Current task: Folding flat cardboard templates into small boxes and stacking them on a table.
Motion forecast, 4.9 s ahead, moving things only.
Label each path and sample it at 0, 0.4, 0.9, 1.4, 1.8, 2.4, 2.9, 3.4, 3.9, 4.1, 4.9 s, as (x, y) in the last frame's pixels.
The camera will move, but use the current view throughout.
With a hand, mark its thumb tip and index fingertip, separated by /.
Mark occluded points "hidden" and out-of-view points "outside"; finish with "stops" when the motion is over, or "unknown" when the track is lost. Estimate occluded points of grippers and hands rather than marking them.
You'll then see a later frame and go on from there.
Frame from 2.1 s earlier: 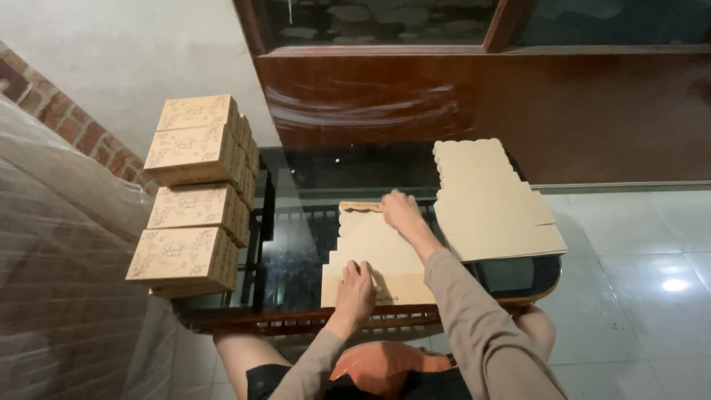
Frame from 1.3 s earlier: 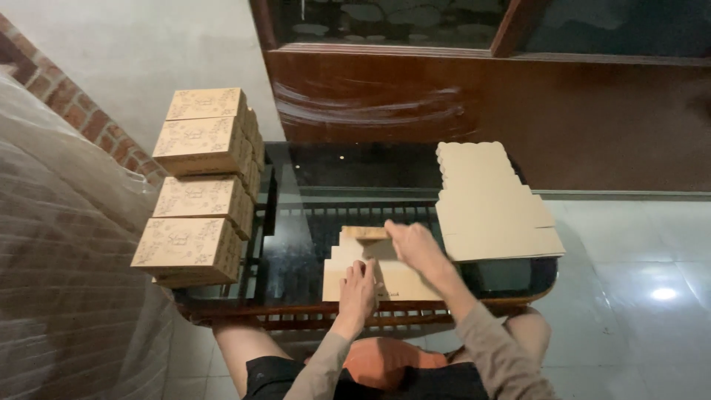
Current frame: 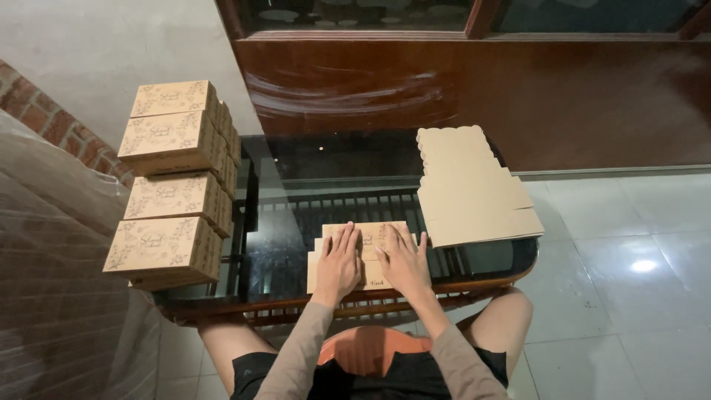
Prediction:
flat cardboard box template: (368, 251) (369, 253) (368, 252) (368, 252) (367, 252) (372, 250) (371, 236) (370, 233) (364, 226) (363, 219) (366, 230)
left hand: (356, 257)/(358, 231) (377, 250)/(378, 226) (356, 253)/(339, 229) (346, 252)/(338, 227) (352, 255)/(335, 234) (369, 271)/(367, 248) (376, 242)/(367, 215) (366, 211)/(356, 189) (352, 216)/(355, 204) (358, 239)/(360, 213) (363, 204)/(380, 197)
right hand: (377, 247)/(386, 227) (382, 256)/(389, 225) (378, 252)/(389, 228) (356, 255)/(361, 230) (382, 252)/(400, 227) (413, 245)/(421, 222) (399, 248)/(407, 230) (392, 250)/(398, 238) (392, 273)/(386, 250) (395, 267)/(381, 247) (367, 308)/(371, 280)

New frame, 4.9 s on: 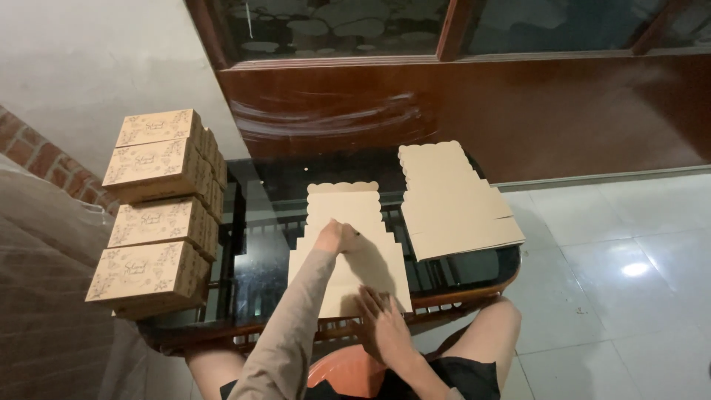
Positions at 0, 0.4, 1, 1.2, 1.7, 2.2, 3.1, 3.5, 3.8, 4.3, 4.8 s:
flat cardboard box template: (348, 244) (351, 228) (344, 234) (344, 234) (343, 234) (343, 234) (343, 234) (342, 234) (342, 234) stops
left hand: (343, 220)/(358, 212) (364, 250)/(360, 234) (373, 264)/(354, 236) (376, 268)/(354, 237) (363, 266)/(355, 234) (364, 271)/(355, 240) (365, 269)/(369, 243) (364, 272)/(370, 246) (363, 271)/(369, 246) (364, 272)/(370, 246) (365, 272)/(344, 228)
right hand: (353, 323)/(355, 294) (367, 294)/(359, 276) (380, 283)/(408, 267) (378, 284)/(408, 267) (377, 271)/(384, 258) (375, 292)/(377, 275) (364, 319)/(385, 286) (372, 287)/(380, 269) (379, 268)/(406, 250) (382, 267)/(393, 247) (381, 282)/(378, 240)

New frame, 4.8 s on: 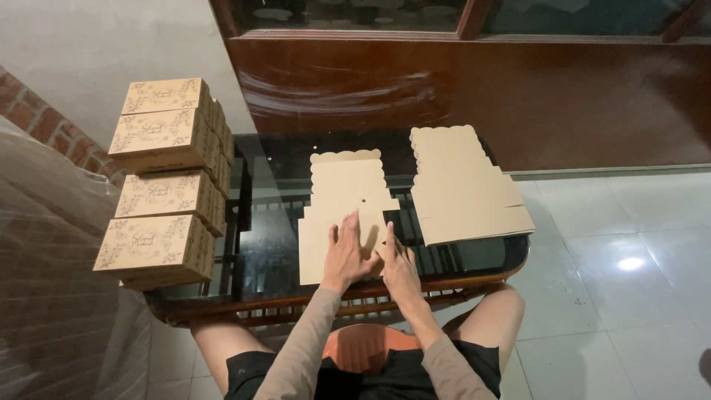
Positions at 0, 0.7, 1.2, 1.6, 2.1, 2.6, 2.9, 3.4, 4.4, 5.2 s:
left hand: (375, 254)/(356, 210) (371, 240)/(368, 226) (366, 248)/(371, 223) (369, 250)/(371, 225) (365, 244)/(369, 224) (367, 246)/(371, 225) (367, 248)/(370, 225) (363, 241)/(370, 224) (373, 242)/(369, 226) (374, 253)/(367, 241)
right hand: (391, 266)/(390, 223) (389, 261)/(377, 243) (381, 251)/(375, 233) (372, 251)/(374, 223) (376, 264)/(378, 229) (382, 267)/(383, 238) (383, 235)/(378, 216) (402, 270)/(386, 244) (379, 244)/(380, 225) (386, 222)/(402, 214)

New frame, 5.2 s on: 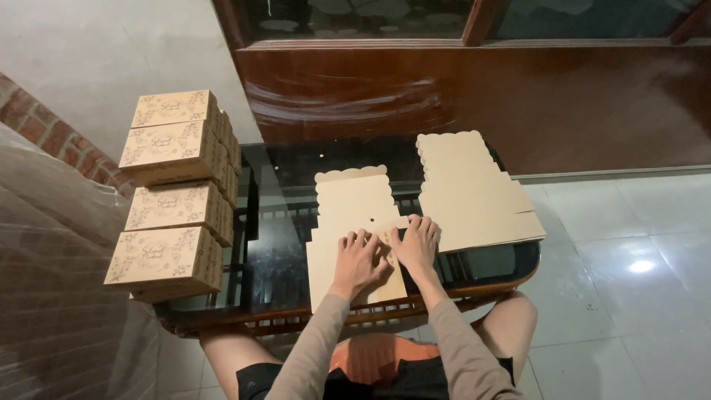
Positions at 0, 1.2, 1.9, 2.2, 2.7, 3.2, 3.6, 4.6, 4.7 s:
flat cardboard box template: (355, 236) (353, 235) (354, 235) (354, 236) (355, 237) (354, 235) (354, 238) (355, 251) (356, 252)
left hand: (383, 261)/(376, 250) (385, 261)/(377, 228) (381, 256)/(377, 228) (380, 255)/(376, 227) (384, 251)/(377, 226) (381, 255)/(378, 228) (380, 257)/(378, 229) (387, 260)/(383, 232) (387, 260)/(383, 232)
right hand: (394, 230)/(411, 221) (385, 237)/(387, 224) (388, 234)/(385, 216) (396, 263)/(393, 246) (391, 314)/(405, 280) (388, 248)/(388, 233) (384, 218)/(388, 202) (392, 222)/(399, 215) (389, 222)/(397, 214)

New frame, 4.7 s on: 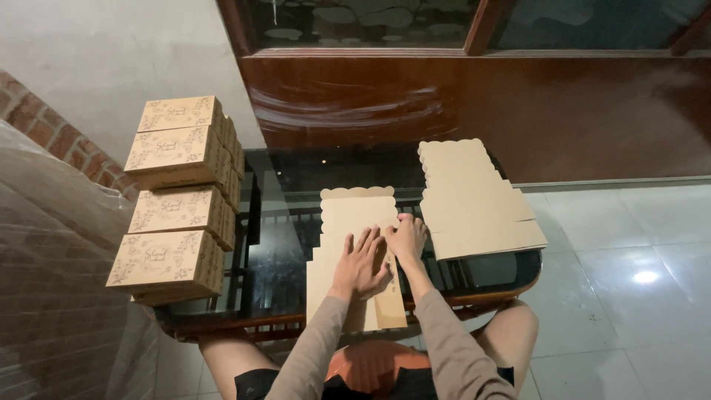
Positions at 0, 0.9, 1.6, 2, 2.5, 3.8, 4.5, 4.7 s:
right hand: (391, 228)/(399, 220) (382, 221)/(398, 210) (384, 223)/(398, 205) (389, 212)/(397, 206) (381, 216)/(379, 210) (393, 236)/(387, 221) (389, 225)/(383, 200) (381, 205)/(385, 200)

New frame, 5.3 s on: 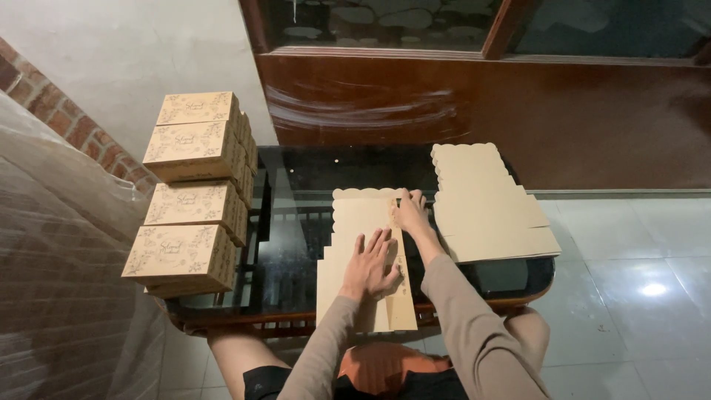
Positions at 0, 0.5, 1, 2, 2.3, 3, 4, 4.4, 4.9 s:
left hand: (398, 268)/(395, 242) (399, 268)/(395, 241) (398, 269)/(396, 241) (398, 262)/(396, 241) (389, 253)/(389, 233) (373, 234)/(364, 217) (369, 231)/(353, 211) (368, 229)/(356, 212) (379, 233)/(367, 216)
right hand: (393, 207)/(404, 192) (393, 207)/(393, 193) (389, 211)/(393, 191) (390, 335)/(408, 310) (373, 364)/(374, 328) (365, 302)/(369, 278) (365, 263)/(362, 232) (368, 233)/(384, 210) (376, 288)/(388, 258)

